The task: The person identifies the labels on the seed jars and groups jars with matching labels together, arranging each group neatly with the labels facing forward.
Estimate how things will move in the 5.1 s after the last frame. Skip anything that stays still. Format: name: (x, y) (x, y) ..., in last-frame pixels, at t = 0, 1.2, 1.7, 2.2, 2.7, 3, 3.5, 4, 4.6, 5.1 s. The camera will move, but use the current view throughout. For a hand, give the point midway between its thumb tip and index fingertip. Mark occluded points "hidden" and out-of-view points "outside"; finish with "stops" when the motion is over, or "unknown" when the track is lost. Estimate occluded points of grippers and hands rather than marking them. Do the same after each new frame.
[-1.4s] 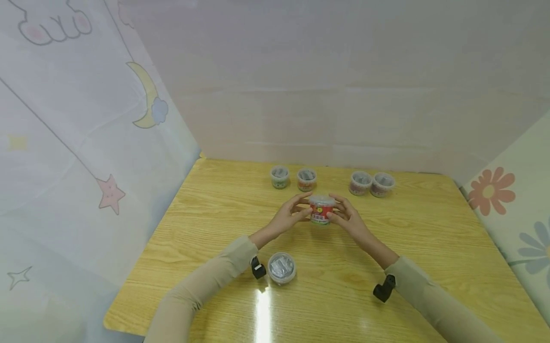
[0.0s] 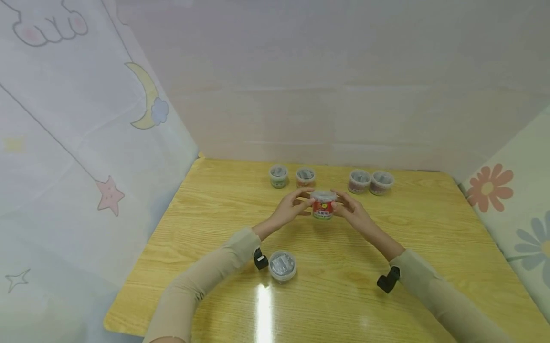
seed jar with red label: (323, 205) (323, 199) (324, 196) (325, 195) (326, 193) (326, 192) (326, 192) (326, 192) (327, 189) (328, 188)
left hand: (319, 196) (321, 192) (322, 189) (325, 190) (325, 187) (325, 187) (325, 187) (325, 187) stops
right hand: (339, 196) (339, 193) (340, 191) (339, 192) (339, 190) (339, 190) (340, 190) (340, 189) stops

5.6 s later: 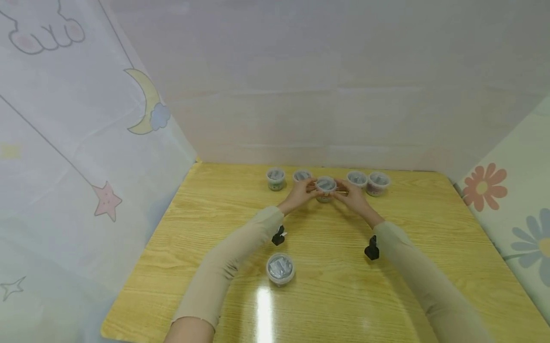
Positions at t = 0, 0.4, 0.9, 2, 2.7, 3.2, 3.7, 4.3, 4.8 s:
left hand: (326, 186) (328, 185) (330, 184) (332, 181) (330, 181) (326, 185) (322, 189) (316, 193) (312, 198)
right hand: (339, 186) (339, 184) (339, 183) (339, 180) (339, 181) (340, 185) (335, 188) (328, 192) (322, 197)

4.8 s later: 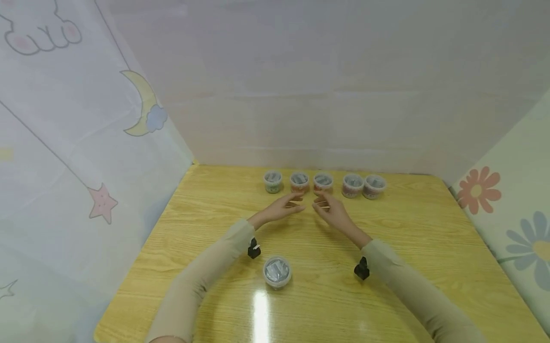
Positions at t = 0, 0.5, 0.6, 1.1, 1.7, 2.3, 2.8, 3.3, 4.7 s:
left hand: (309, 200) (304, 205) (304, 205) (304, 210) (299, 218) (297, 226) (295, 231) (293, 236) (287, 253)
right hand: (319, 199) (315, 202) (315, 203) (312, 205) (311, 212) (306, 221) (303, 227) (302, 232) (295, 252)

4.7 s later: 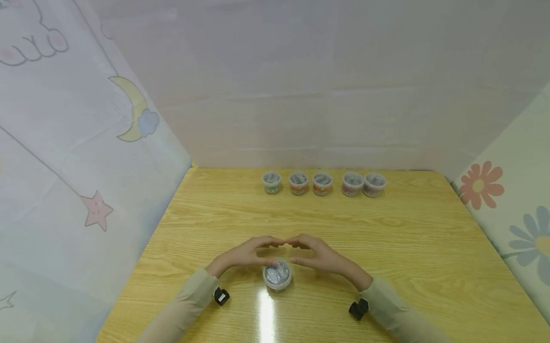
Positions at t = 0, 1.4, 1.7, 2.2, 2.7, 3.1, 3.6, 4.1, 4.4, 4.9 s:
seed jar with teal label: (278, 275) (277, 274) (277, 275) (277, 274) (278, 273) (281, 266) (285, 261) (290, 251) (291, 245) (296, 236)
left hand: (287, 255) (281, 271) (280, 275) (281, 274) (283, 274) (284, 266) (289, 258) (291, 243) (292, 237) (295, 233)
right hand: (295, 253) (292, 271) (290, 274) (290, 275) (290, 274) (291, 267) (295, 261) (301, 250) (304, 244) (306, 234)

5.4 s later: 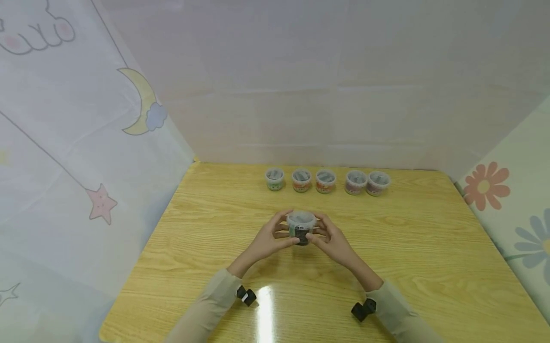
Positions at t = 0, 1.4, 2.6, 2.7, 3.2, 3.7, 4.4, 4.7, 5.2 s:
seed jar with teal label: (301, 228) (309, 219) (310, 219) (311, 219) (311, 219) (310, 219) (308, 220) (307, 218) (306, 216)
right hand: (314, 225) (322, 218) (322, 218) (323, 217) (327, 215) (323, 216) (321, 216) stops

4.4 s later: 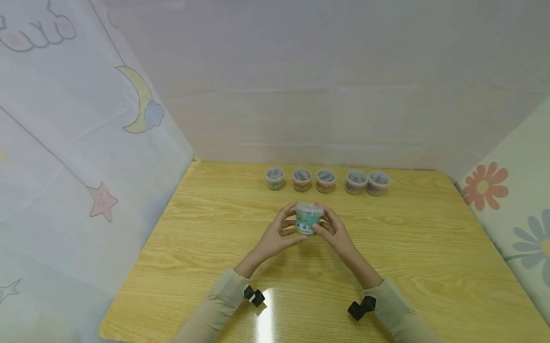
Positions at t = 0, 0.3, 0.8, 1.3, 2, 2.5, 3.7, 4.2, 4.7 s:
seed jar with teal label: (308, 219) (307, 217) (306, 216) (305, 216) (298, 215) (292, 212) (281, 209) (280, 208) (277, 207)
left hand: (306, 220) (305, 218) (303, 218) (301, 217) (293, 212) (289, 210) (279, 205) stops
right hand: (321, 215) (320, 214) (319, 213) (320, 213) (313, 211) (307, 209) (295, 206) (294, 206) (292, 203)

